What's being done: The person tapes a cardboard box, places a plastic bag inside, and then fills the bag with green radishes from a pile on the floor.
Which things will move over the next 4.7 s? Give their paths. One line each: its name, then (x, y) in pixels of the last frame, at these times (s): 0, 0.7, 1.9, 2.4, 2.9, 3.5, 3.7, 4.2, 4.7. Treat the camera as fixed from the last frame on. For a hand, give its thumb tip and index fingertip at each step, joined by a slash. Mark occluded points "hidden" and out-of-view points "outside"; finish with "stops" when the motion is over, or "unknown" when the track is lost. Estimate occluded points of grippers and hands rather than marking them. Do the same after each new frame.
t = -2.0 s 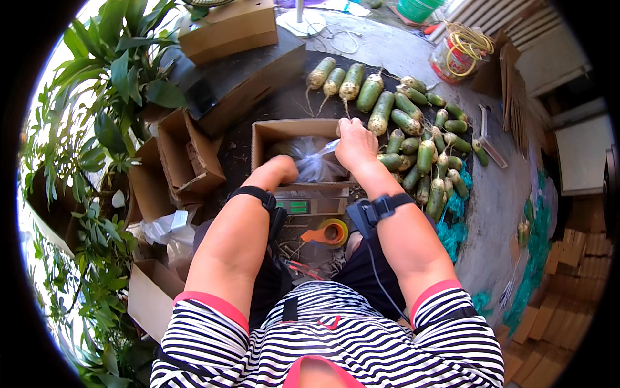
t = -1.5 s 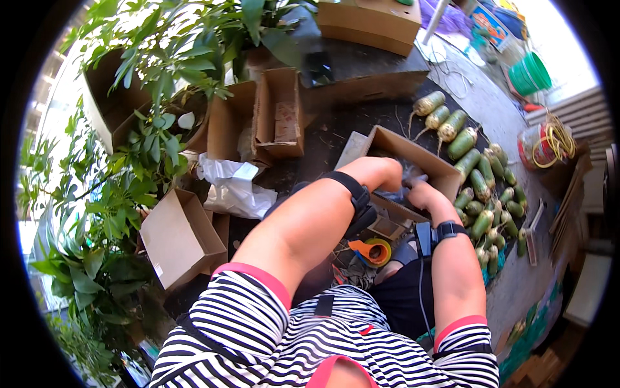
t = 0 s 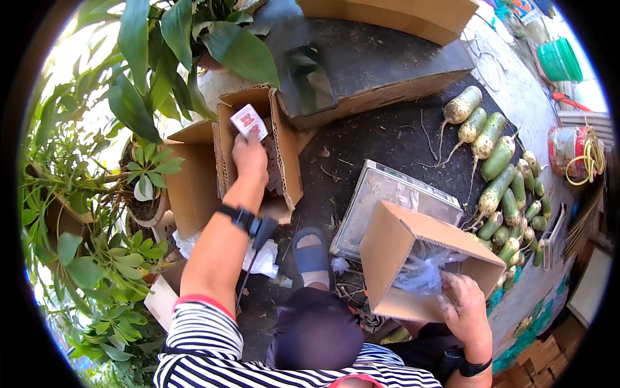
cardboard box: (426, 264) (444, 281) (434, 251) (430, 244) (428, 253) (430, 252) (431, 249) (434, 257) (437, 259)
white card with red print: (249, 122) (437, 300) (437, 300) hidden hidden hidden hidden hidden hidden
blue and orange tape dispenser: (391, 294) (391, 294) (391, 294) (391, 294) (391, 294) (391, 294) (391, 294) (385, 286) (437, 314)
left hand: (253, 130)/(255, 130) (407, 258)/(415, 243) (395, 285)/(393, 250) (413, 257)/(428, 235) (394, 265)/(410, 232) (422, 288)/(430, 256) (423, 288)/(433, 253) stops
right hand: (441, 301)/(446, 278) (468, 327)/(478, 310) (446, 290)/(451, 258) (445, 255)/(443, 262) (453, 234)/(491, 222) (448, 227)/(479, 208) (453, 218)/(480, 203) (379, 291)/(379, 288) (431, 298)/(438, 292)

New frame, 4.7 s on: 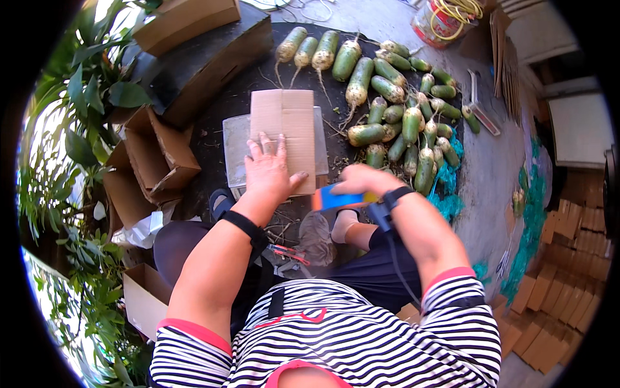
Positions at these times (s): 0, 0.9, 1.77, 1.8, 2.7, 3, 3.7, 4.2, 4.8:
cardboard box: (283, 139) (286, 150) (285, 155) (284, 154) (304, 153) (304, 152) (302, 155) (287, 145) (288, 149)
blue and orange tape dispenser: (344, 198) (252, 109) (244, 108) (245, 106) (250, 103) (251, 104) (248, 101) (253, 93) (267, 90)
left hand: (300, 174)/(279, 135) (250, 133)/(250, 136) (246, 106)/(253, 108) (244, 107)/(251, 109) (263, 119)/(266, 122) (264, 121)/(264, 122) (267, 117)/(262, 117) (281, 165)/(281, 142) (293, 175)/(290, 146)
right hand: (335, 191)/(349, 188) (286, 96)/(300, 93) (285, 99)/(300, 94) (286, 99)/(301, 93) (286, 103)/(309, 94) (290, 101)/(313, 96) (287, 102)/(308, 96) (279, 102)/(304, 97) (274, 105)/(299, 99)

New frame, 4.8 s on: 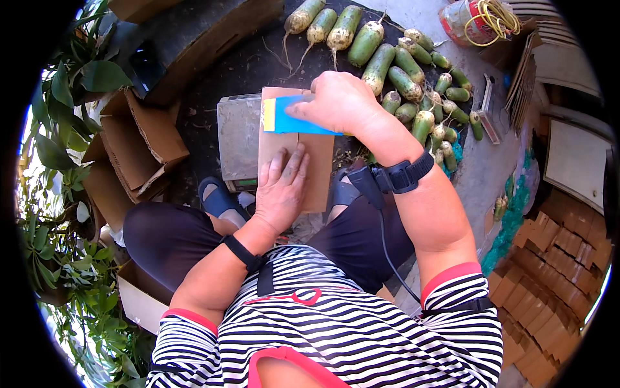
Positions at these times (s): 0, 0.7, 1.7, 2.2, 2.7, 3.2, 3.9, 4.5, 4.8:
cardboard box: (296, 148) (289, 150) (291, 154) (295, 152) (296, 151) (295, 152) (295, 152) (298, 134) (296, 140)
blue and orange tape dispenser: (298, 114) (377, 131) (388, 135) (380, 144) (355, 167) (383, 231) (375, 212) (346, 184) (345, 183)
left hand: (302, 184)/(303, 154) (296, 183)/(299, 157) (331, 101)/(329, 100) (330, 101)/(327, 100) (327, 86)/(334, 68) (311, 192)/(342, 195) (252, 189)/(253, 188) (255, 159)/(255, 159) (257, 172)/(239, 157)
right hand: (293, 112)/(323, 102) (383, 132)/(394, 127) (401, 137)/(407, 132) (347, 137)/(348, 126) (359, 168)/(360, 161) (402, 241)/(398, 210) (390, 217)/(387, 196) (359, 189)/(355, 171) (357, 187)/(351, 169)

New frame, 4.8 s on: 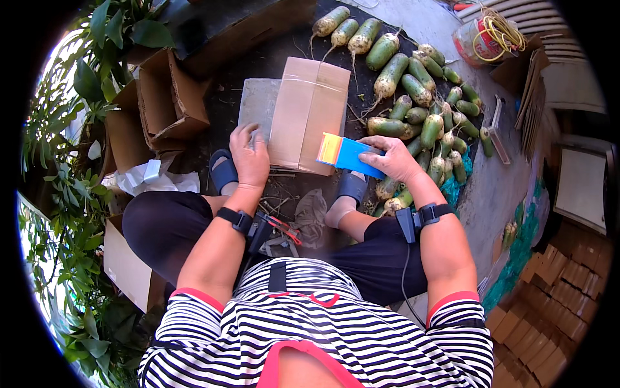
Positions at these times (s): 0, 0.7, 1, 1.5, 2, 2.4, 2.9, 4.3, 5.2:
cardboard box: (309, 115) (302, 117) (302, 115) (297, 117) (302, 119) (300, 118) (305, 123) (305, 123) (315, 129)
blue and orange tape dispenser: (351, 155) (373, 165) (360, 172) (345, 161) (377, 117) (364, 168) (355, 178) (305, 118) (302, 119)
left hand: (268, 139)/(255, 123) (293, 168)/(303, 131) (295, 168)/(298, 120) (268, 165)/(266, 169) (277, 155)/(284, 158) (246, 117)/(240, 115) (294, 145)/(321, 158) (253, 133)/(254, 133) (264, 132)/(264, 136)
right hand: (362, 158)/(358, 144) (385, 167)/(385, 154) (340, 167)/(345, 157) (350, 146)/(354, 134) (357, 100)/(355, 96) (363, 162)/(370, 153) (372, 183)/(365, 161) (304, 111)/(312, 97) (300, 113)/(307, 100)

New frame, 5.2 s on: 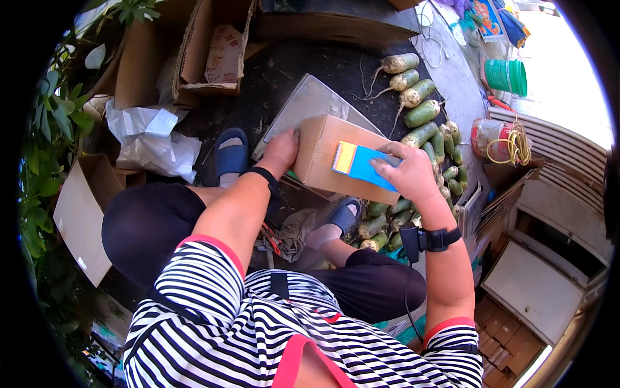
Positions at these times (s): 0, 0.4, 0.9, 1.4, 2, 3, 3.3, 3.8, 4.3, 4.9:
cardboard box: (344, 158) (352, 159) (357, 163) (360, 161) (400, 176) (373, 166) (365, 164) (346, 154) (346, 153) (394, 188)
blue and orange tape dispenser: (366, 165) (362, 162) (419, 187) (409, 183) (387, 175) (313, 207) (308, 213) stops
left hand: (296, 134)/(291, 136) (330, 123)/(316, 94) (322, 123)/(308, 93) (388, 157)/(398, 136) (382, 154)/(392, 136) (307, 179)/(323, 143) (306, 160)/(297, 126) (305, 135)/(289, 130) (263, 153)/(269, 137) (369, 124)/(350, 125)
right hand: (375, 164)/(381, 153) (373, 163)/(378, 148) (430, 189)/(432, 178) (422, 189)/(421, 175) (399, 177)/(401, 173) (324, 232)/(313, 220) (341, 213)/(335, 207) (363, 146)/(373, 142) (380, 157)/(367, 148) (393, 191)/(407, 172)

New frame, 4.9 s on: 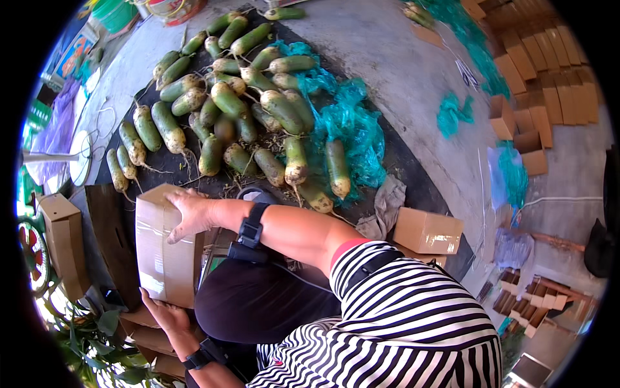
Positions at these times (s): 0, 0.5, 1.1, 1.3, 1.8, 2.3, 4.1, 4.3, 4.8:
cardboard box: (169, 245) (343, 163) (438, 171) hidden hidden hidden hidden hidden hidden
cardboard box: outside outside outside outside outside outside (120, 316) (151, 289) (151, 303)
left hand: (139, 287)/(153, 273) (281, 152)/(276, 148) (212, 220)/(216, 193) (150, 317)/(147, 297) (255, 362)/(247, 366) (260, 383)/outside (113, 335)/(112, 337) (119, 324)/(118, 320) (114, 321)/(115, 314)
right hand: (173, 242)/(170, 191) (391, 182)/(389, 145) (398, 167)/(406, 157) (333, 143)/(332, 135) (144, 258)/(135, 250) (188, 228)/(176, 221) (126, 210)/(126, 193) (139, 217)/(148, 209) (160, 206)/(165, 199)

